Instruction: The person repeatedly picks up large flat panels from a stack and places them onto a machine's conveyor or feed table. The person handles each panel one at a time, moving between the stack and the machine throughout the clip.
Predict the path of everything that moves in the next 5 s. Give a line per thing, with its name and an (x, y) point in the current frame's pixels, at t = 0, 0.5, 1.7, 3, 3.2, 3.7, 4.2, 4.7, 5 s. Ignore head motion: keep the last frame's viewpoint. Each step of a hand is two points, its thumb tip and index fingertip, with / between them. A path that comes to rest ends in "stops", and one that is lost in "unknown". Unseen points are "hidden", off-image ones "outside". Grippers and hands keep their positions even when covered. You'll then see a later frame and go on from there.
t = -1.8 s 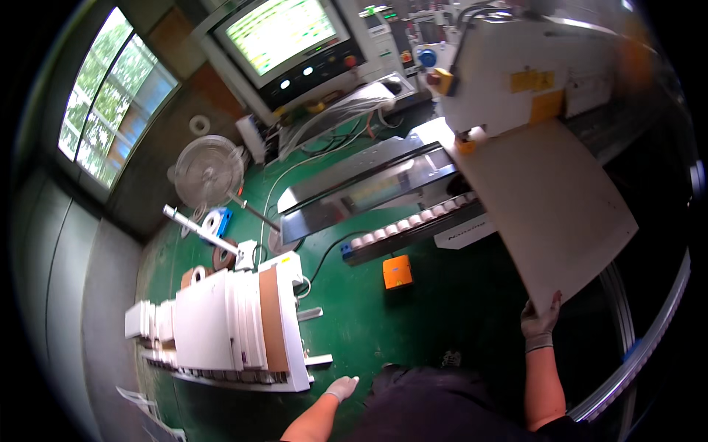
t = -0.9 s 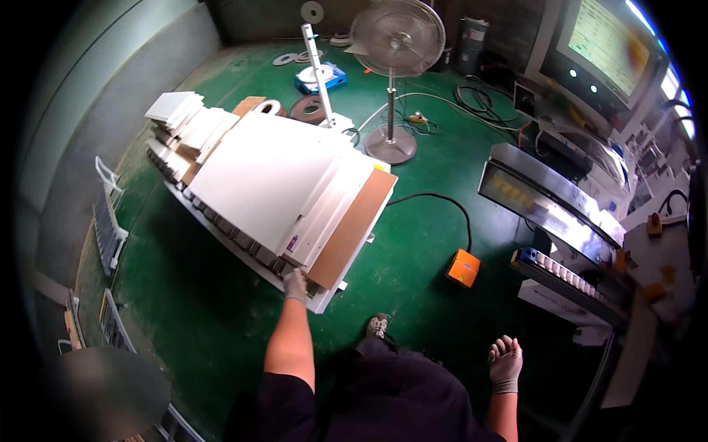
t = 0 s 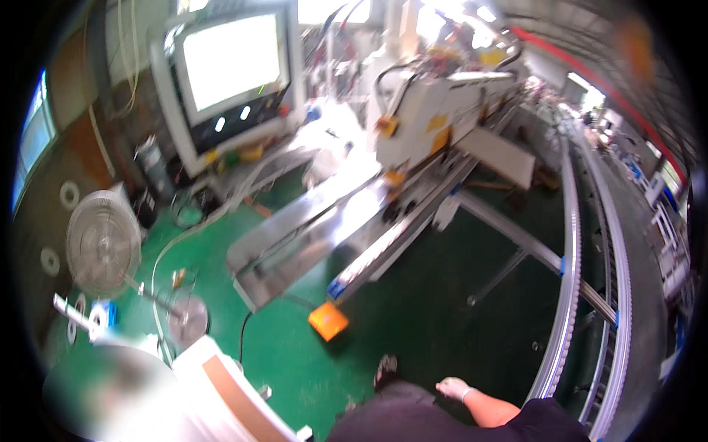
large white panel with corner label: outside outside outside outside outside outside (178, 441) outside outside
left hand: outside outside (269, 272)/(258, 258) outside outside outside outside outside outside
right hand: (436, 385)/(441, 392) (390, 313)/(389, 311) (337, 283)/(340, 281) (348, 270)/(355, 271) (347, 270)/(353, 271) (344, 270)/(350, 271) (344, 281)/(345, 277) (288, 424)/(297, 432) (302, 406)/(306, 408)

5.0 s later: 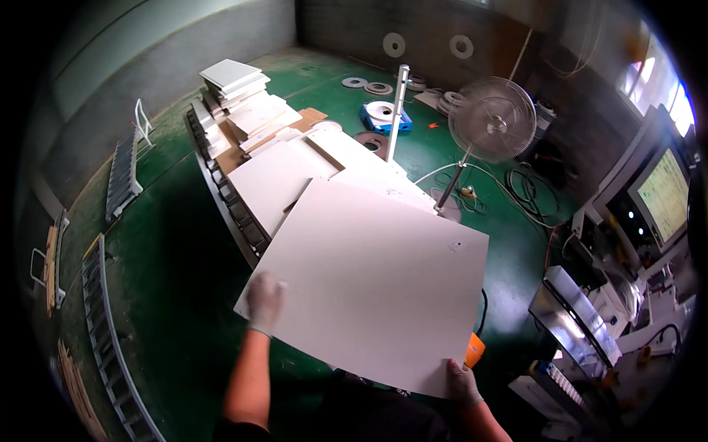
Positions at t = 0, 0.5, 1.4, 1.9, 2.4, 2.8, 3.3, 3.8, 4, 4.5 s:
large white panel with corner label: (371, 282) (440, 299) (529, 411) (554, 402) (574, 401) (599, 405) (595, 412) (588, 426) (607, 415) (607, 415)
left hand: (283, 285)/(274, 281) (279, 263)/(291, 270) (517, 308)/(504, 304) (513, 317)/(525, 299) (536, 314)/(546, 297) (556, 332)/(565, 314) (560, 334)/(564, 317) (504, 371)/(505, 358) (402, 349)/(398, 343) (335, 304)/(340, 308)
right hand: (454, 359)/(444, 360) (490, 395)/(474, 402) outside outside outside/(464, 438) outside outside outside (532, 417)/(528, 413) (510, 394)/(502, 394)

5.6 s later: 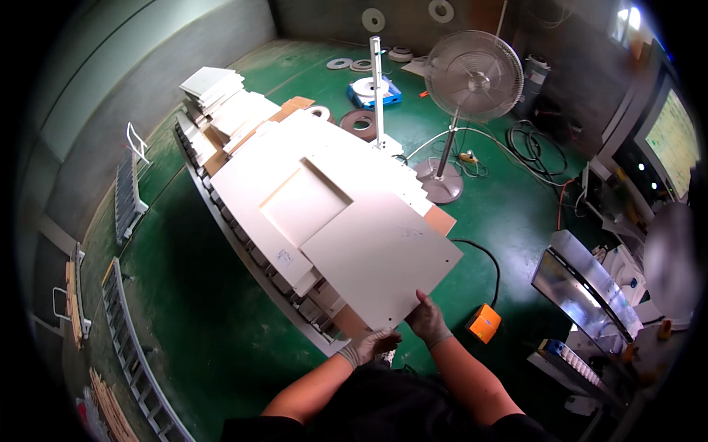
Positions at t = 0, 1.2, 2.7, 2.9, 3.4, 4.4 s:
white L-shaped panel with short arm: (376, 249) (575, 432) (586, 397) (589, 398) (599, 404) (618, 424)
left hand: (389, 329)/(399, 332) (508, 432)/(514, 426) (594, 352)/(584, 366) (597, 357)/(585, 369) (604, 368)/(593, 378) (597, 375)/(588, 376)
right hand: (422, 291)/(408, 287) outside outside outside outside outside

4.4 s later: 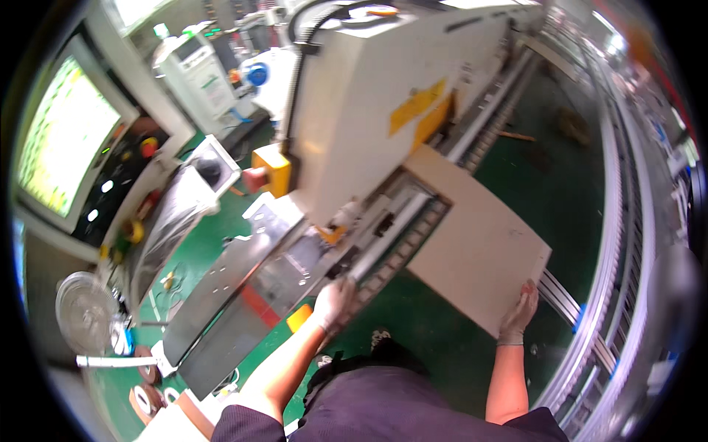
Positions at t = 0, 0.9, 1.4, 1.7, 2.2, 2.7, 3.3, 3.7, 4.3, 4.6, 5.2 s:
left hand: (354, 282)/(351, 294) outside outside outside outside outside outside/(236, 439) (257, 400)/(263, 404) (259, 354)/(271, 363) (278, 335)/(293, 341) (332, 274)/(351, 283)
right hand: (526, 291)/(528, 279) (276, 369)/(276, 362) (292, 406)/(291, 395) (311, 440)/(311, 434) outside outside outside/(384, 441) outside (405, 430)/(386, 425) (430, 408)/(413, 405) (494, 347)/(478, 343)

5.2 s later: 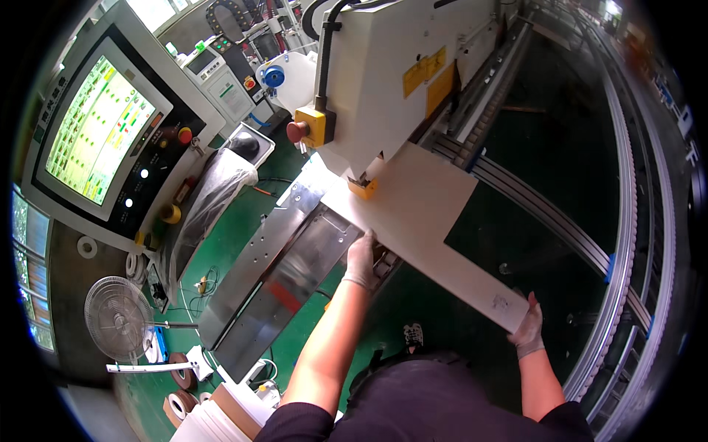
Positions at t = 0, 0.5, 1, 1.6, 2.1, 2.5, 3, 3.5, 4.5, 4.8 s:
white L-shaped panel with long narrow arm: (407, 210) (623, 114) stops
large white panel with drilled holes: outside outside outside outside outside outside outside outside outside (322, 438)
left hand: (369, 229)/(387, 237) (342, 323)/(333, 310) outside outside outside outside outside outside outside outside
right hand: (532, 291)/(516, 288) (501, 279)/(503, 270) (379, 380)/(376, 371) (426, 366)/(429, 362) (391, 375)/(395, 370) (323, 390)/(330, 382) (288, 432)/(288, 424) outside/(276, 438) (374, 417)/(389, 407) (435, 421)/(435, 413)

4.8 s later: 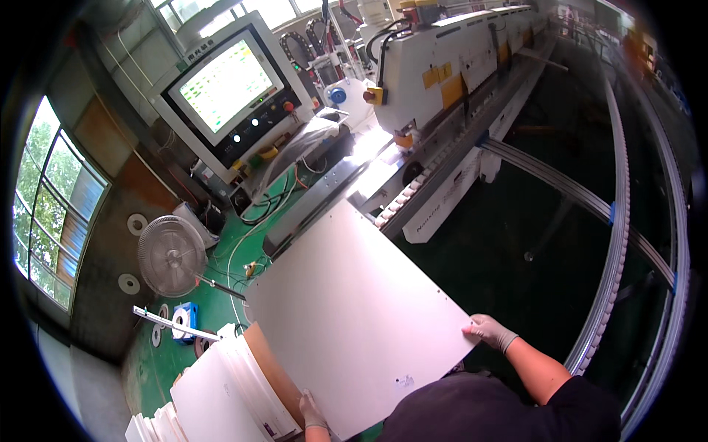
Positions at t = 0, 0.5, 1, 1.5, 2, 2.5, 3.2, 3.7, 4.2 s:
large white panel with drilled holes: (354, 315) (363, 279) (360, 265) (396, 217) (453, 159) (451, 154) (390, 234) stops
pair of stacked white drilled panels: (216, 403) (216, 403) (216, 403) (216, 403) (216, 403) (216, 403) (208, 424) (205, 430) outside
left hand: (301, 390)/(314, 393) (338, 358)/(355, 360) (348, 335)/(368, 334) (376, 309)/(395, 309) (409, 276)/(422, 282) (354, 389)/(360, 393) outside (277, 441)/outside outside
right hand: (462, 328)/(462, 328) (450, 324)/(430, 324) (410, 360)/(403, 360) (440, 328)/(432, 329) (485, 270)/(475, 273) (528, 222)/(515, 221) (464, 340)/(466, 336) (451, 333)/(453, 335) (357, 358)/(359, 364)

